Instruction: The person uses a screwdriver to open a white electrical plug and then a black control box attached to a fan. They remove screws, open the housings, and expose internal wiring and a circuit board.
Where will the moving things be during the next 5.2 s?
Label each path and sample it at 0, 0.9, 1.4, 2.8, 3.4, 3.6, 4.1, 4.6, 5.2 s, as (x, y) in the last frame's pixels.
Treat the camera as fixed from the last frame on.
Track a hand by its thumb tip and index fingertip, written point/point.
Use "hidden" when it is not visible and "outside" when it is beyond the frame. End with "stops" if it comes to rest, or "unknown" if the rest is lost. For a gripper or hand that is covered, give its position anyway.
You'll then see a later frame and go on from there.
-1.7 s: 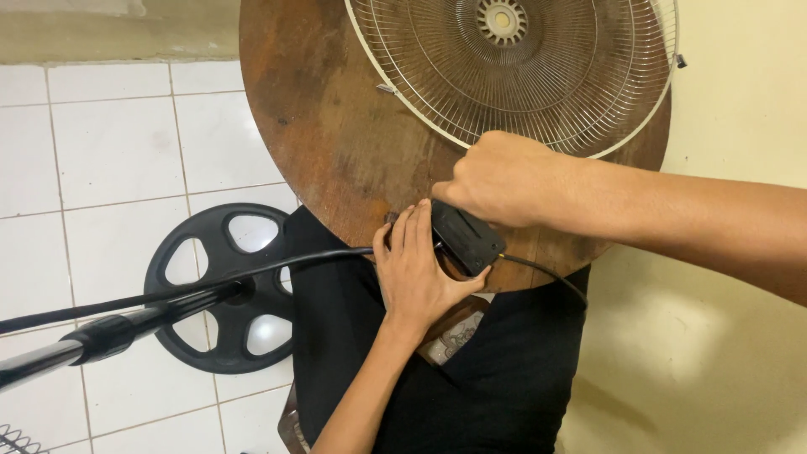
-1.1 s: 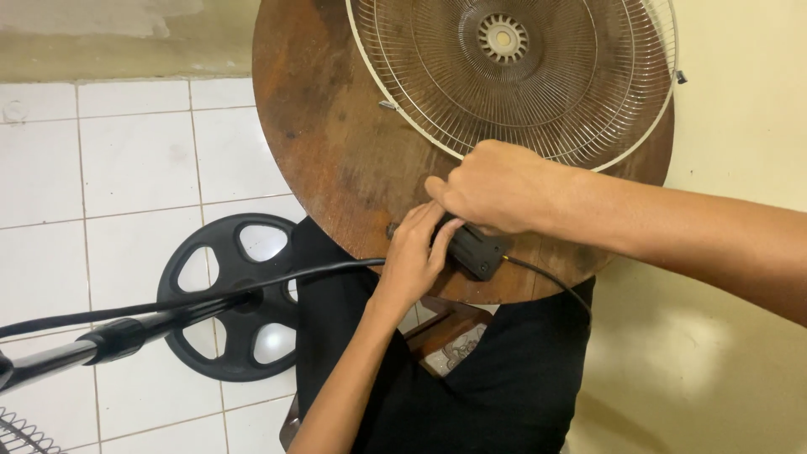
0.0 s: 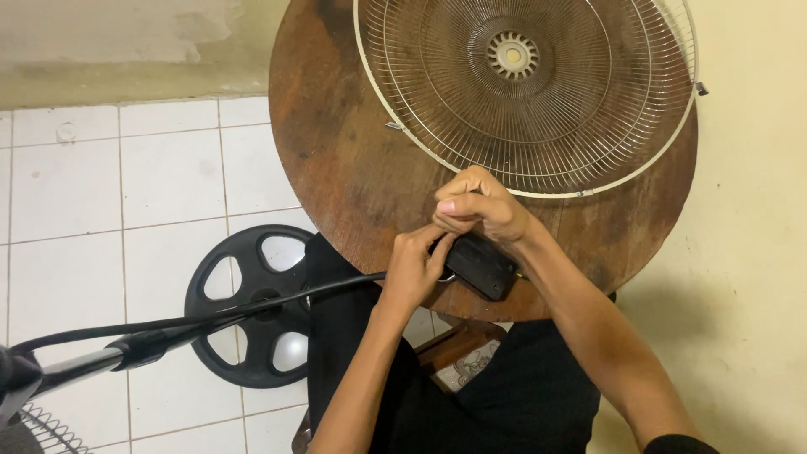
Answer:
left hand: (452, 236)/(456, 223) (452, 233)/(455, 218) (453, 234)/(457, 217) (458, 232)/(460, 215) (457, 227)/(458, 215) (479, 248)/(471, 197) (473, 232)/(479, 205) (469, 234)/(468, 210) (463, 239)/(471, 213)
right hand: (437, 206)/(467, 219) (462, 230)/(462, 199) (474, 230)/(465, 202) (470, 220)/(482, 198) (473, 214)/(487, 193) (485, 218)/(483, 192) (477, 224)/(475, 196) (474, 232)/(470, 204) (472, 249)/(465, 219)

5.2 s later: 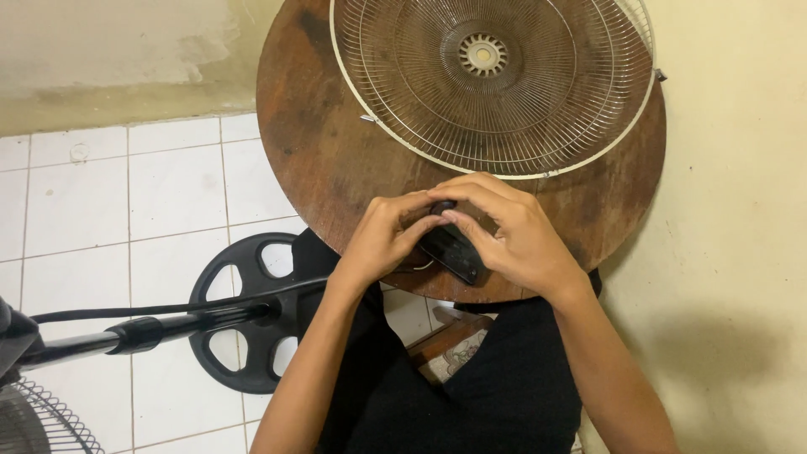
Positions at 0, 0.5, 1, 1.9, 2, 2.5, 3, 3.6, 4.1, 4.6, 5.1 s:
black-handled screwdriver: (441, 208) (445, 203) (449, 196) (447, 197) (445, 198) (454, 200) (450, 198) (470, 203) (520, 225) stops
left hand: (443, 221)/(449, 196) (445, 217)/(443, 197) (450, 218)/(450, 184) (447, 220)/(444, 194) (444, 217)/(451, 186) (448, 218)/(452, 195) (446, 218)/(449, 192) (464, 235)/(443, 178) (451, 291)/(441, 204) (450, 279)/(436, 207) (456, 267)/(438, 201)
right hand: (443, 221)/(434, 191) (441, 217)/(446, 181) (452, 200)/(445, 170) (443, 206)/(443, 175) (445, 207)/(440, 173) (441, 210)/(448, 183) (448, 207)/(452, 174) (474, 201)/(479, 176) (557, 229)/(558, 226) (528, 232)/(536, 226) (456, 276)/(477, 221)

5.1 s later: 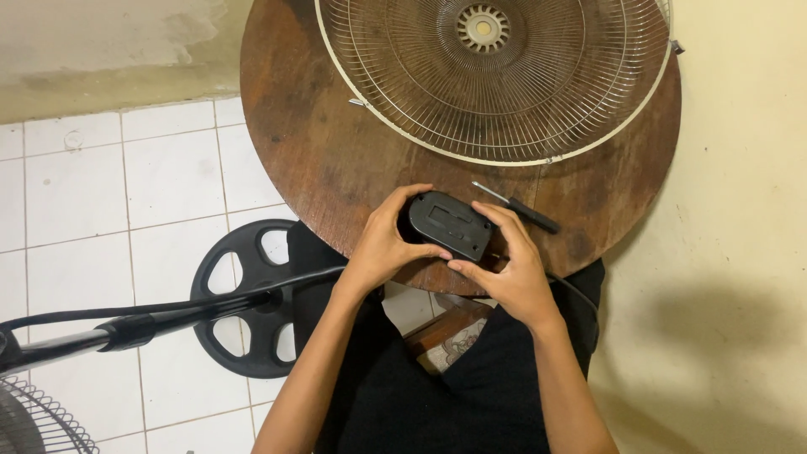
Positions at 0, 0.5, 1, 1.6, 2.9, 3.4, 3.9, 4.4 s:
black control box cover: (450, 226) (468, 208) (456, 189) (456, 189) (458, 188) (477, 199) (569, 204) (562, 191)
left hand: (451, 257)/(432, 187) (458, 233)/(448, 179) (435, 185)/(436, 166) (436, 168)/(414, 173) (423, 179)/(415, 174) (431, 193)/(425, 177) (444, 250)/(421, 208) (447, 264)/(426, 213)
right hand: (451, 267)/(473, 207) (480, 228)/(484, 197) (483, 192)/(471, 200) (483, 184)/(477, 206) (484, 201)/(484, 218) (509, 216)/(500, 220) (591, 226)/(585, 233) (572, 222)/(607, 204)

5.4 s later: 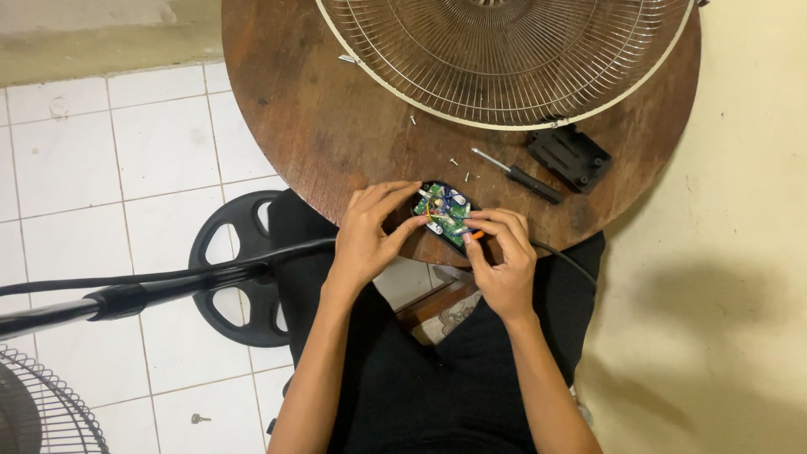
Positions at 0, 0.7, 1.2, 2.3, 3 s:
left hand: (427, 218)/(417, 183) (424, 219)/(415, 185) (423, 219)/(414, 182) (429, 235)/(434, 225) (427, 242)/(420, 226)

